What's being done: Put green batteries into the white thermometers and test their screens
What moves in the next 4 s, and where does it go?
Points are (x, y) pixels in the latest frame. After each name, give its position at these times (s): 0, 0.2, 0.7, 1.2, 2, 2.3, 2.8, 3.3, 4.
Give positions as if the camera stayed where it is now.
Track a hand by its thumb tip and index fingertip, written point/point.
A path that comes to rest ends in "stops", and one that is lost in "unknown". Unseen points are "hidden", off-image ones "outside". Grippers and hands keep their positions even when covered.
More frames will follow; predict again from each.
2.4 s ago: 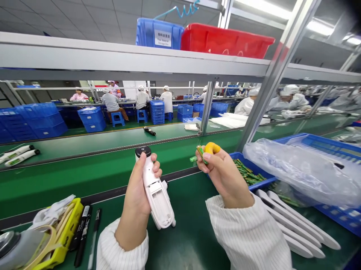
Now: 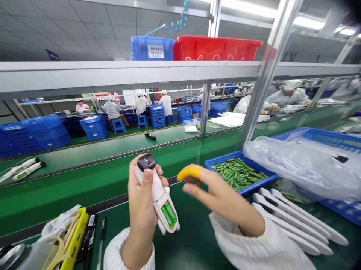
white thermometer: (158, 194) (179, 200) (189, 207) (183, 191) stops
white thermometer: (288, 238) (288, 238) (288, 238) (288, 238) (200, 190) (159, 201) (129, 210) (137, 201) (145, 195)
pair of green batteries: (169, 214) (181, 221) hidden hidden hidden hidden hidden hidden hidden
pair of green batteries: hidden hidden hidden hidden hidden (181, 216) (157, 223) (162, 218) (163, 220)
left hand: (150, 165)/(148, 161) (180, 167)/(177, 163) (189, 186)/(184, 185) (253, 230)/(261, 216) (178, 167)/(185, 158) (138, 168)/(152, 172) (111, 176)/(128, 185) (107, 177)/(127, 170) (117, 172)/(142, 154)
right hand: (185, 183)/(182, 180) (228, 166)/(223, 166) (230, 177)/(229, 174) (230, 170)/(231, 172) (227, 157)/(226, 158) (178, 205)/(177, 200) (159, 225)/(156, 226) (182, 212)/(169, 219) (155, 239)/(166, 222)

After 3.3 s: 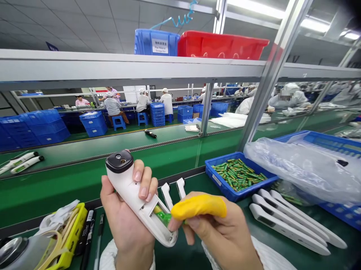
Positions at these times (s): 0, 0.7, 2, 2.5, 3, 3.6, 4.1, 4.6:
white thermometer: (140, 199) (148, 193) (190, 194) stops
white thermometer: (287, 229) (287, 229) (287, 229) (275, 233) (208, 189) (146, 195) (152, 199) (129, 198)
pair of green batteries: hidden hidden hidden hidden hidden (172, 217) (172, 205) (151, 215)
left hand: (108, 173)/(129, 167) (119, 167)/(145, 151) (250, 214)/(260, 213) (247, 228)/(264, 229) (211, 185)/(195, 158) (124, 164)/(137, 151) (123, 169)/(141, 153) (96, 174)/(114, 153)
right hand: (185, 211)/(172, 218) (157, 238)/(167, 220) (232, 177)/(233, 177) (231, 174)/(233, 175) (231, 159)/(230, 162) (174, 218)/(170, 218) (162, 214)/(173, 216) (166, 219)/(157, 216)

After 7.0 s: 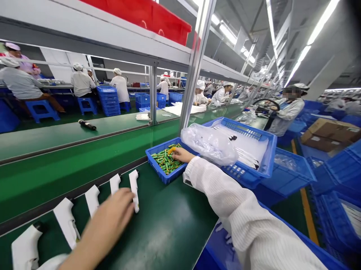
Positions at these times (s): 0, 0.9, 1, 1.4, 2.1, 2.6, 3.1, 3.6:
white thermometer: hidden (156, 203) (109, 209) hidden hidden hidden hidden hidden
pair of green batteries: hidden hidden hidden (142, 152) outside hidden outside outside
left hand: (143, 207)/(150, 202) (165, 200)/(165, 183) (141, 189)/(139, 168) outside unknown
right hand: (169, 155)/(169, 155) (176, 146)/(176, 149) (177, 144)/(177, 147) (129, 152)/(133, 152) outside unknown

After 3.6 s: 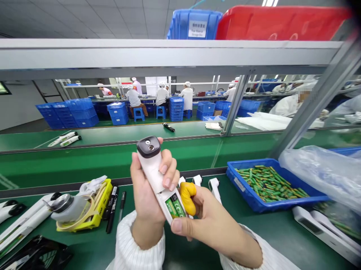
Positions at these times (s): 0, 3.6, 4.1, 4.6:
white thermometer: (161, 184) hidden hidden (218, 194)
white thermometer: (323, 232) hidden (113, 192) (106, 217)

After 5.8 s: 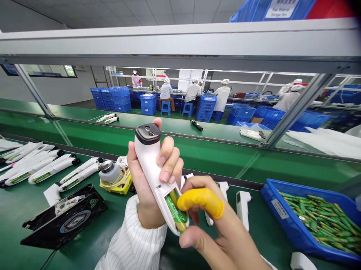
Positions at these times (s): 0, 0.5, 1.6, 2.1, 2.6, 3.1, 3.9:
white thermometer: (161, 178) (171, 179) (175, 166) (188, 181) (208, 205) (208, 205) hidden
white thermometer: (302, 262) (302, 262) (302, 262) (302, 262) (302, 262) outside (211, 157)
pair of green batteries: (177, 209) (184, 208) (178, 184) hidden hidden hidden hidden
left hand: (130, 139)/(153, 130) (142, 140)/(174, 125) (181, 145)/(177, 144) unknown
right hand: (178, 225)/(179, 210) (182, 221)/(181, 208) (212, 190)/(209, 183) (299, 215)/(297, 207) (286, 207)/(285, 203) (291, 203)/(292, 205) (298, 209)/(289, 204)

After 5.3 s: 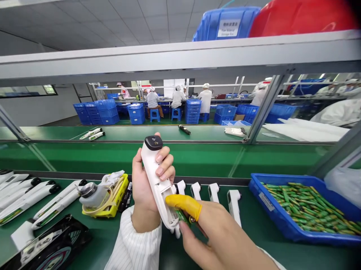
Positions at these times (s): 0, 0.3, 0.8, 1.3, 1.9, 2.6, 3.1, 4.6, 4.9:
white thermometer: (234, 206) (234, 206) (234, 206) (234, 206) (234, 206) (234, 206) (234, 206) (207, 231) (208, 232)
white thermometer: hidden hidden hidden hidden hidden hidden (151, 207) (160, 233) (158, 233)
white thermometer: (160, 182) (169, 187) (154, 184) (158, 183) (161, 184) (199, 171) (250, 198) (251, 214) (251, 214)
pair of green batteries: (185, 217) (196, 205) (171, 202) (186, 205) (172, 214) hidden hidden hidden hidden
left hand: (146, 148)/(157, 139) (151, 150)/(165, 146) (136, 153)/(147, 148) (135, 151)/(146, 142) (128, 151)/(152, 138) (179, 168)/(179, 146) (161, 213)/(160, 211) (170, 220)/(172, 227) (166, 216)/(164, 202)
right hand: (185, 220)/(179, 222) (186, 203)/(187, 199) (175, 208)/(172, 211) (202, 198)/(188, 201) (161, 229)/(175, 214) (201, 184)/(196, 167) (258, 208)/(251, 202) (204, 218)/(205, 225) (204, 221)/(203, 225)

